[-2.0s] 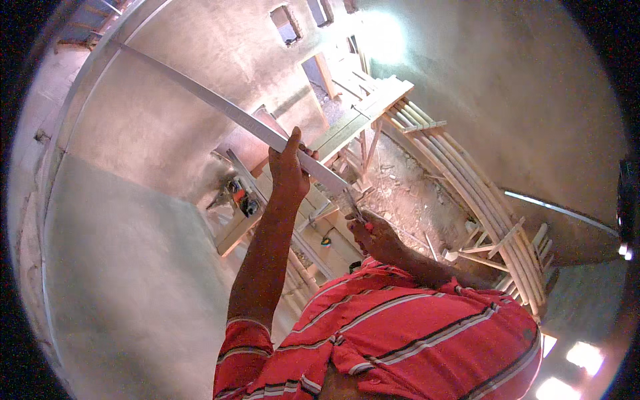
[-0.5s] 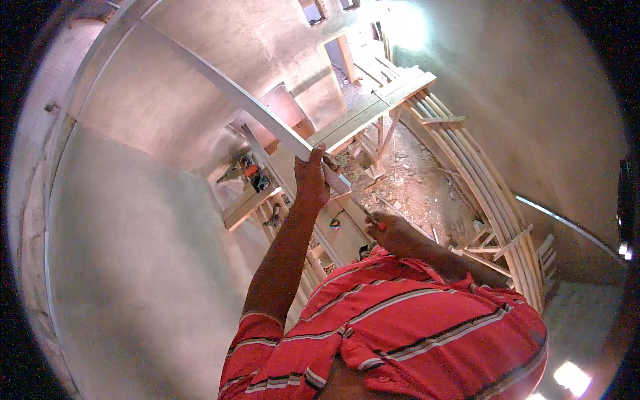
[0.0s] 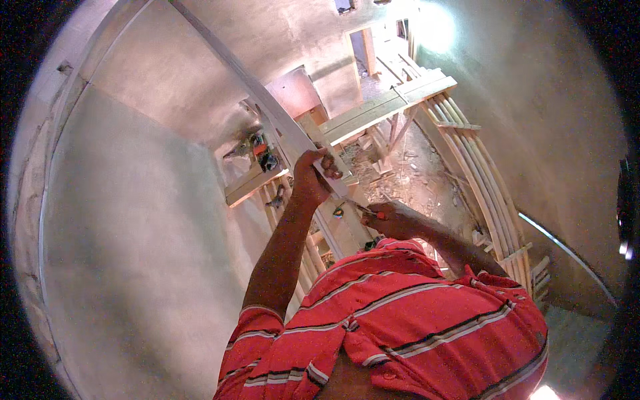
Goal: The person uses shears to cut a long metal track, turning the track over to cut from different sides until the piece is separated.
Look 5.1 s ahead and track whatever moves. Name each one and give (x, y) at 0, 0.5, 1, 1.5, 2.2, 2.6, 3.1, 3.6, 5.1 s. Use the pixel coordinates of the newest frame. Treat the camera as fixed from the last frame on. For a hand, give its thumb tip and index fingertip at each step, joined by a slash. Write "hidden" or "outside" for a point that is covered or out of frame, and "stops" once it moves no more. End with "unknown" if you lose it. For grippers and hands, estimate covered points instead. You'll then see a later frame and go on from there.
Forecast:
long silver metal track: (266, 102) (259, 112) (260, 113) (259, 108) (277, 81) (279, 78) (275, 84) (260, 103) (258, 99)
red-handled metal shears: (369, 211) (353, 213) (350, 211) (356, 212) (376, 201) (378, 197) (373, 201) (366, 217) (364, 202)
left hand: (321, 150)/(321, 147) (308, 161)/(312, 153) (309, 159)/(314, 156) (322, 164)/(320, 165) (341, 136)/(336, 137) (342, 132)/(337, 136) (334, 137)/(331, 140) (302, 158)/(311, 147) (325, 164)/(326, 167)
right hand: (364, 220)/(372, 222) (352, 224)/(356, 221) (348, 222)/(357, 220) (354, 223)/(361, 219) (368, 210)/(372, 220) (369, 199)/(369, 210) (365, 208)/(367, 215) (367, 231)/(367, 224) (362, 211)/(369, 210)

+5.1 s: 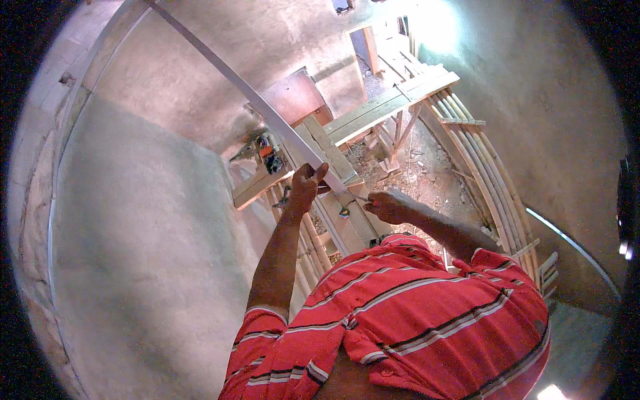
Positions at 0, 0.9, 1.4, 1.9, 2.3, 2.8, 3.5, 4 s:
long silver metal track: (258, 102) (273, 86) (271, 88) (264, 100) (254, 109) (253, 119) (252, 112) (268, 93)
red-handled metal shears: (366, 201) (373, 195) (371, 197) (369, 210) (359, 216) (350, 215) (354, 213) (371, 202)
left hand: (326, 163)/(327, 167) (344, 148)/(344, 153) (340, 151)/(340, 153) (324, 159)/(325, 159) (302, 172)/(312, 161) (295, 177)/(307, 164) (312, 174)/(316, 169) (337, 156)/(337, 155)
right hand: (364, 210)/(372, 208) (366, 205)/(370, 214) (364, 205)/(368, 212) (363, 218)/(369, 226) (356, 228)/(366, 231) (349, 226)/(355, 223) (352, 223)/(359, 220) (365, 212)/(371, 218)

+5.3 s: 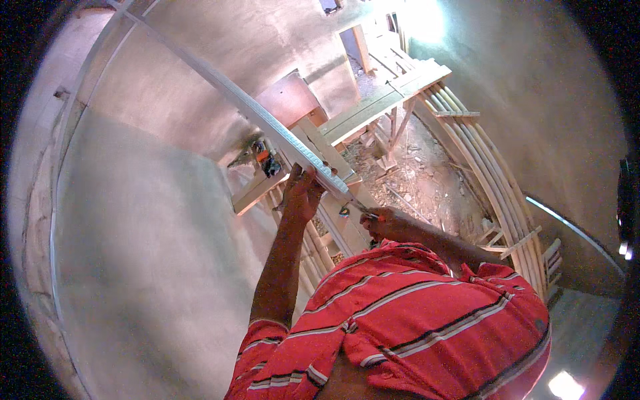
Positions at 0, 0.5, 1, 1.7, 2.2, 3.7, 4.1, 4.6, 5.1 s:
long silver metal track: (248, 105) (241, 119) (241, 126) (239, 125) (239, 123) (238, 71) (231, 68) (227, 86) (226, 89)
red-handled metal shears: (365, 211) (352, 212) (348, 216) (347, 215) (350, 213) (341, 164) (343, 168) (357, 190) (340, 184)
left hand: (310, 168)/(315, 159) (291, 180)/(303, 162) (288, 184)/(300, 166) (289, 186)/(301, 178) (290, 183)/(304, 179) (294, 92)/(300, 103) (279, 96)/(292, 100) (278, 112)/(281, 120) (275, 112)/(278, 120)
right hand: (363, 225)/(366, 226) (349, 224)/(355, 224) (347, 227)/(354, 224) (347, 225)/(352, 222) (351, 224)/(356, 219) (324, 161)/(329, 145) (334, 174)/(335, 173) (353, 198)/(356, 198) (334, 194)/(340, 193)

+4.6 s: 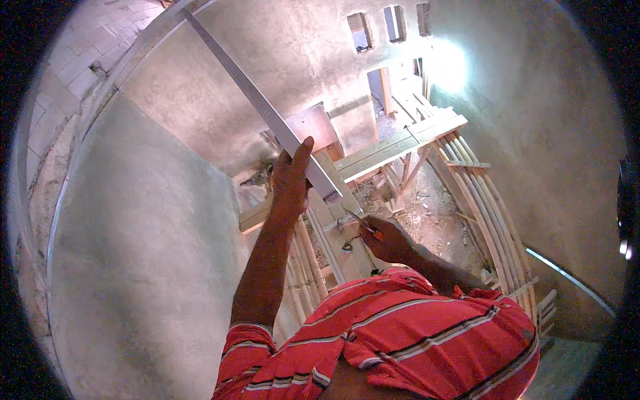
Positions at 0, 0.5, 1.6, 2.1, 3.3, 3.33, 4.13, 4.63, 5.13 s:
long silver metal track: (266, 110) (265, 113) (250, 113) (205, 149) (213, 191) (212, 191) (204, 161) (209, 178) (223, 255)
red-handled metal shears: (366, 225) (352, 217) (331, 186) (355, 230) (338, 231) (338, 231) (342, 241) (329, 227) (310, 243)
left hand: (308, 143)/(308, 151) (305, 143)/(306, 150) (286, 153)/(299, 170) (260, 241)/(261, 240) (276, 299)/(270, 296) (276, 299)/(270, 295) (253, 258)/(244, 260) (271, 283)/(256, 284) (274, 321)/(259, 321)
right hand: (361, 232)/(364, 232) (345, 226)/(351, 226) (332, 208)/(329, 197) (354, 243)/(354, 236) (339, 249)/(335, 240) (338, 249)/(335, 240) (341, 240)/(343, 241) (330, 240)/(335, 240) (312, 250)/(317, 252)

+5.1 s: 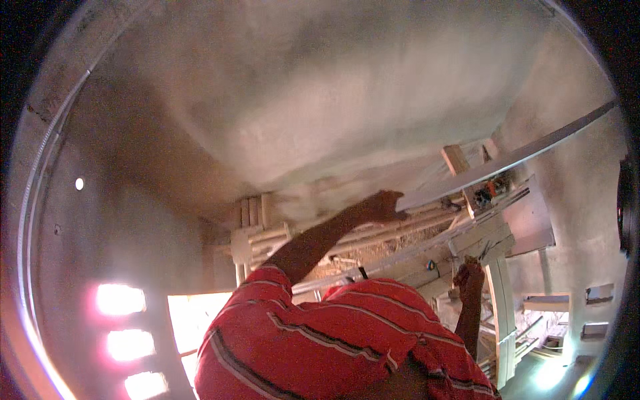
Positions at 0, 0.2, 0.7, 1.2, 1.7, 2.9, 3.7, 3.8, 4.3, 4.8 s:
long silver metal track: (485, 170) (466, 175) (459, 193) (515, 167) (524, 162) (434, 199) (401, 216) (396, 219) (376, 244) (321, 303)
red-handled metal shears: (478, 260) (477, 254) (538, 188) (557, 156) (538, 169) (441, 198) (393, 228) (387, 231) (382, 243) (383, 236)
left hand: (411, 220)/(402, 195) (400, 215)/(392, 194) (384, 236)/(379, 218) (360, 248)/(349, 238) (368, 252)/(353, 242) (310, 297)/(298, 289) (288, 316)/(278, 311) (288, 318)/(277, 314) (300, 324)/(291, 325) (326, 313)/(311, 314)
right hand: (472, 261)/(468, 266) (474, 249)/(469, 250) (540, 183)/(527, 175) (553, 153)/(548, 148) (526, 164)/(526, 166) (433, 194)/(435, 204) (387, 219)/(391, 225) (383, 221)/(386, 227) (377, 233)/(379, 239) (379, 228)/(379, 232)

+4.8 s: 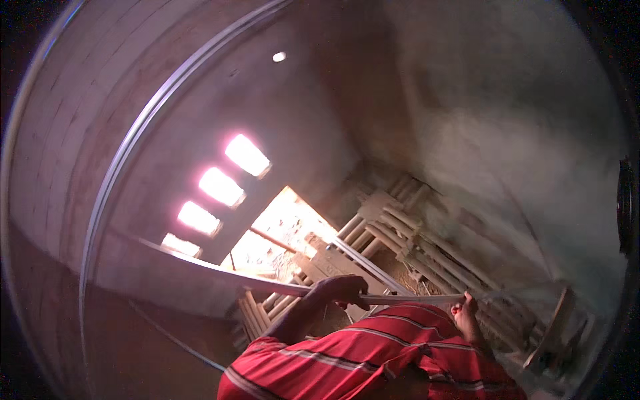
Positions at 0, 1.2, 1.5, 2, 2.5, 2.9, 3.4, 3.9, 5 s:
long silver metal track: (375, 299) (328, 318) (368, 322) (355, 324) (257, 335) (216, 320) (224, 333) (218, 354) (221, 349)
red-handled metal shears: (463, 302) (468, 309) (448, 313) (444, 308) (435, 294) (414, 282) (404, 281) (430, 253) (386, 246)
left hand: (368, 308)/(360, 298) (372, 329)/(366, 318) (378, 333)/(370, 321) (320, 341)/(308, 334) (281, 347)/(277, 338) (238, 337)/(201, 335) (226, 344)/(220, 345) (186, 366)/(187, 363) (174, 377)/(176, 373)
right hand: (467, 292)/(464, 296) (465, 301)/(461, 307) (452, 302)/(452, 310) (448, 291)/(443, 300) (429, 284)/(425, 295) (409, 267)/(402, 278) (397, 264)/(393, 273) (422, 235)/(420, 245) (385, 229)/(375, 236)

